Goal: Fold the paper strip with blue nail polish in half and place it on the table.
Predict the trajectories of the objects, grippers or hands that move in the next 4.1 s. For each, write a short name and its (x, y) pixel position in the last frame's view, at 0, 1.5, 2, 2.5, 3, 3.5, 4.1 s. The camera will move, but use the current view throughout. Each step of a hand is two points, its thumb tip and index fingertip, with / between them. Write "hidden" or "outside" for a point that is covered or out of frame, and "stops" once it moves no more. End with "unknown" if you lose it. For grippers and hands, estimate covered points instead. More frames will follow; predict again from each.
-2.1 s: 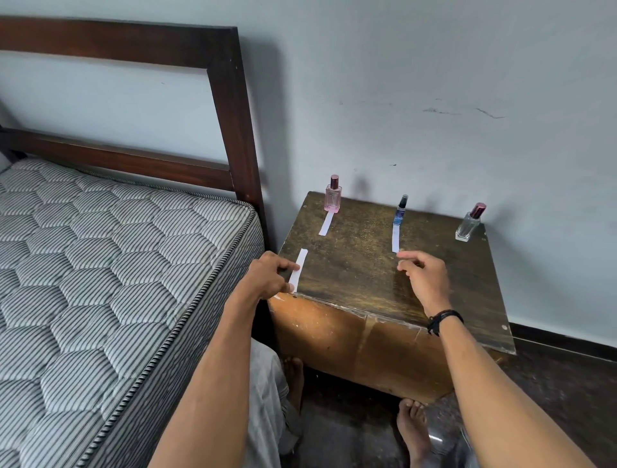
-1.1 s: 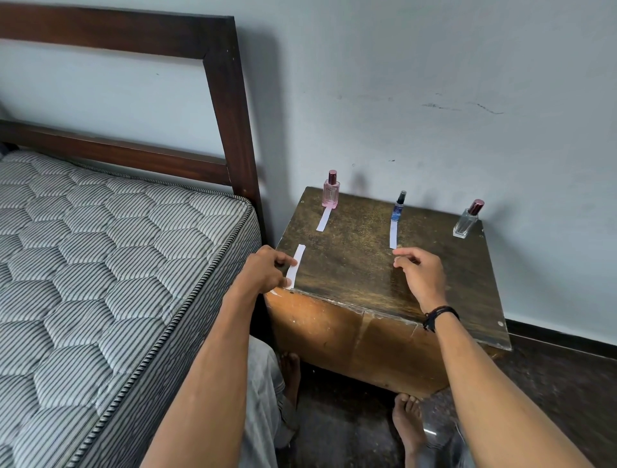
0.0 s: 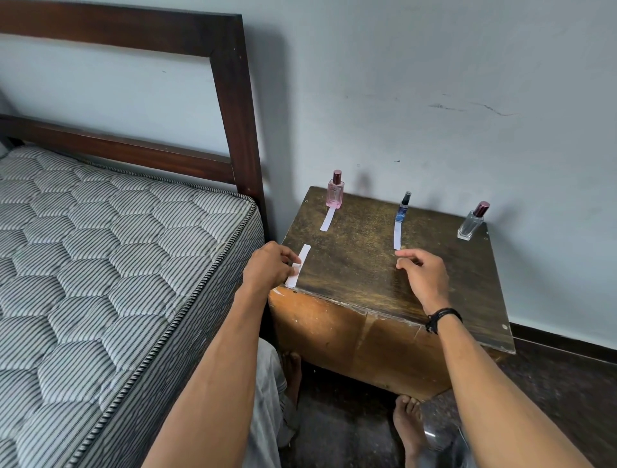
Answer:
white paper strip: (299, 264) (304, 268) (302, 266) (306, 264) (320, 257) (332, 238) (323, 244)
stack of white paper strips: (298, 266) (304, 271) (301, 268) (302, 275) (311, 266) (319, 258) (319, 258)
left hand: (297, 271)/(300, 262) (302, 267)/(302, 258) (300, 269)/(297, 262) (308, 263)/(302, 255) (308, 265)/(318, 254) (306, 263)/(321, 250) (307, 262)/(321, 250)
right hand: (400, 262)/(394, 255) (304, 274)/(303, 266) (319, 259)/(319, 257) (327, 252)/(325, 250) (335, 250)/(334, 244) (350, 241)/(351, 236) (322, 246)/(325, 242)

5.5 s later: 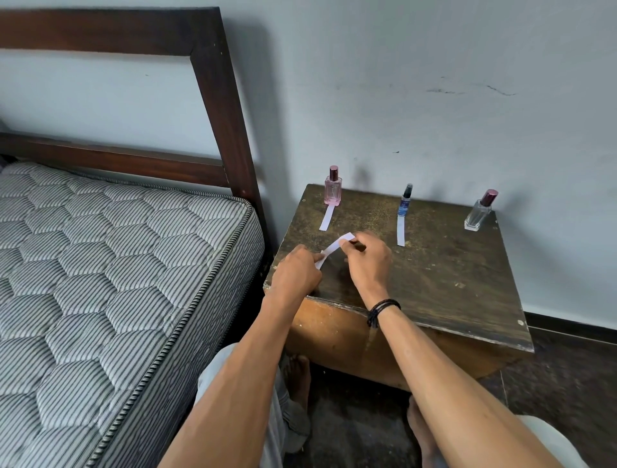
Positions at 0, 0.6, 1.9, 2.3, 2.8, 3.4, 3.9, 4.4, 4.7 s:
white paper strip: (336, 245) (395, 210) (390, 279) (389, 279) (389, 279) (395, 278) stops
left hand: (316, 264)/(323, 251) (310, 263)/(316, 254) (324, 267)/(321, 252) (331, 259)/(326, 246) (390, 294)/(388, 276) (393, 297)/(395, 282) stops
right hand: (342, 241)/(347, 253) (400, 213)/(399, 214) (391, 285)/(388, 276) (400, 264)/(400, 261) (389, 255)/(385, 257) (396, 256)/(393, 251) (402, 260)/(400, 255) (409, 258)/(401, 256) (415, 256)/(401, 256)

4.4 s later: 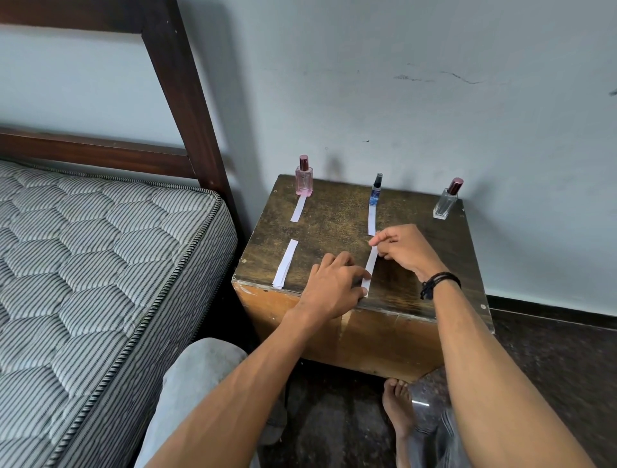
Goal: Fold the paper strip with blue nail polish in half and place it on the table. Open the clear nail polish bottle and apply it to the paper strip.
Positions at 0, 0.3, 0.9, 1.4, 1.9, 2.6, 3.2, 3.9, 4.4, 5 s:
clear glass bottle: (445, 204) (445, 204) (445, 204) (445, 204) (445, 204) (445, 204) (441, 201) (437, 210) (414, 238) (387, 257)
metallic pink bottle cap: (455, 185) (455, 185) (455, 185) (455, 185) (455, 185) (455, 185) (449, 184) (448, 191) (420, 212) (369, 231)
left hand: (365, 287)/(369, 273) (366, 288)/(369, 274) (367, 286)/(366, 270) (370, 284)/(369, 272) (369, 285)/(376, 277) (362, 276)/(376, 270) (362, 282)/(371, 279) (367, 282)/(371, 279) (369, 279)/(370, 270) (359, 234)/(361, 227)
right hand: (380, 247)/(371, 246) (386, 246)/(372, 246) (408, 237)/(399, 236) (426, 230)/(418, 230) (427, 229)/(422, 227) (443, 206)/(468, 198) (433, 197)/(445, 190) (428, 204)/(439, 202) (400, 229)/(412, 227) (367, 254)/(369, 238)

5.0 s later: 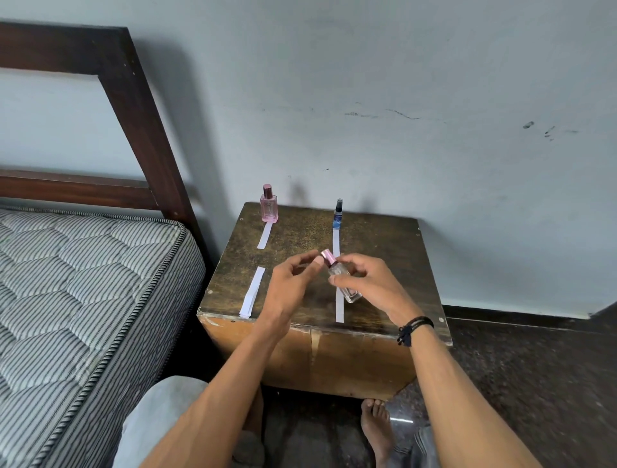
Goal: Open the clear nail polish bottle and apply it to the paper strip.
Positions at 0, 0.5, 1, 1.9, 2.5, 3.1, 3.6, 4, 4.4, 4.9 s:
clear glass bottle: (344, 281) (336, 289) (351, 278) (363, 274) (359, 282) (355, 291) (351, 291) (350, 291) (351, 291) (357, 287)
metallic pink bottle cap: (328, 257) (297, 261) (298, 279) stops
left hand: (319, 259)/(321, 252) (297, 258)/(296, 253) (300, 283)/(299, 269) (335, 308)/(336, 276) (335, 310)/(335, 268) (341, 311)/(330, 264) stops
right hand: (329, 279)/(330, 262) (323, 292)/(324, 273) (334, 273)/(339, 250) (353, 275)/(344, 258) (352, 283)/(346, 273) (344, 297)/(336, 283) (341, 299)/(335, 283) (340, 300)/(335, 284) (342, 301)/(337, 285) (349, 294)/(339, 280)

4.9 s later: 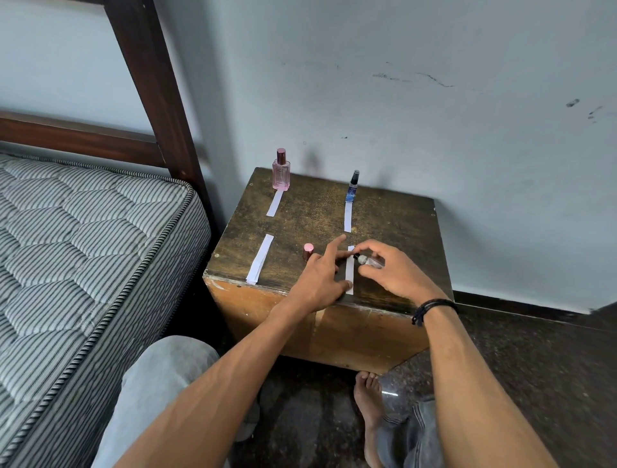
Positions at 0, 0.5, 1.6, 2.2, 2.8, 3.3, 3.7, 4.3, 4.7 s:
clear glass bottle: (369, 262) (365, 269) (372, 260) (387, 243) stops
metallic pink bottle cap: (308, 251) (308, 251) (308, 251) (308, 250) (308, 249) (315, 237) (332, 233) (342, 234) (394, 217)
left hand: (349, 285)/(343, 235) (349, 285)/(342, 236) (347, 285)/(343, 234) (324, 237)/(337, 230) (305, 255)/(315, 244) (317, 241)/(320, 230) (335, 239)/(338, 222) (345, 243)/(345, 215) (362, 239)/(366, 209)
right hand: (359, 269)/(350, 254) (353, 280)/(343, 263) (362, 266)/(353, 250) (375, 235)/(377, 216) (379, 234)/(382, 220) (376, 245)/(384, 218) (406, 221)/(402, 210) (345, 239)/(347, 232) (399, 212)/(399, 207)

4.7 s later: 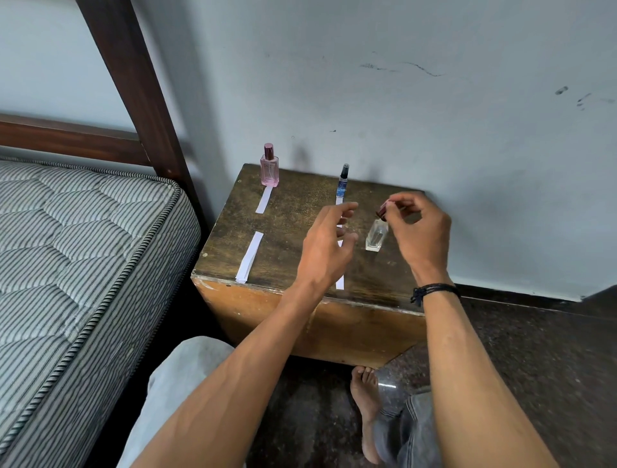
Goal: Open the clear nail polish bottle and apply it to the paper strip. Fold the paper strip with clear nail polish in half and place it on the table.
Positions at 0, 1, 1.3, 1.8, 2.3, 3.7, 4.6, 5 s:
white paper strip: (340, 281) (340, 281) (340, 281) (340, 281) (340, 281) (334, 261) (338, 255) (341, 255)
clear glass bottle: (376, 234) (376, 234) (376, 234) (373, 236) (340, 232) (310, 238) stops
metallic pink bottle cap: (384, 210) (385, 215) (384, 217) (384, 219) (350, 213) (312, 218) stops
left hand: (353, 234)/(355, 203) (376, 263)/(368, 229) (365, 253)/(359, 223) (335, 243)/(332, 217) (287, 221)/(299, 208) (334, 282)/(335, 272) (331, 276)/(331, 270) (336, 279)/(334, 268)
right hand: (388, 205)/(389, 200) (378, 225)/(385, 216) (378, 229)/(388, 204) (375, 239)/(384, 204) (341, 233)/(351, 196) (343, 243)/(338, 239) (348, 236)/(345, 236) (349, 235)/(347, 233)

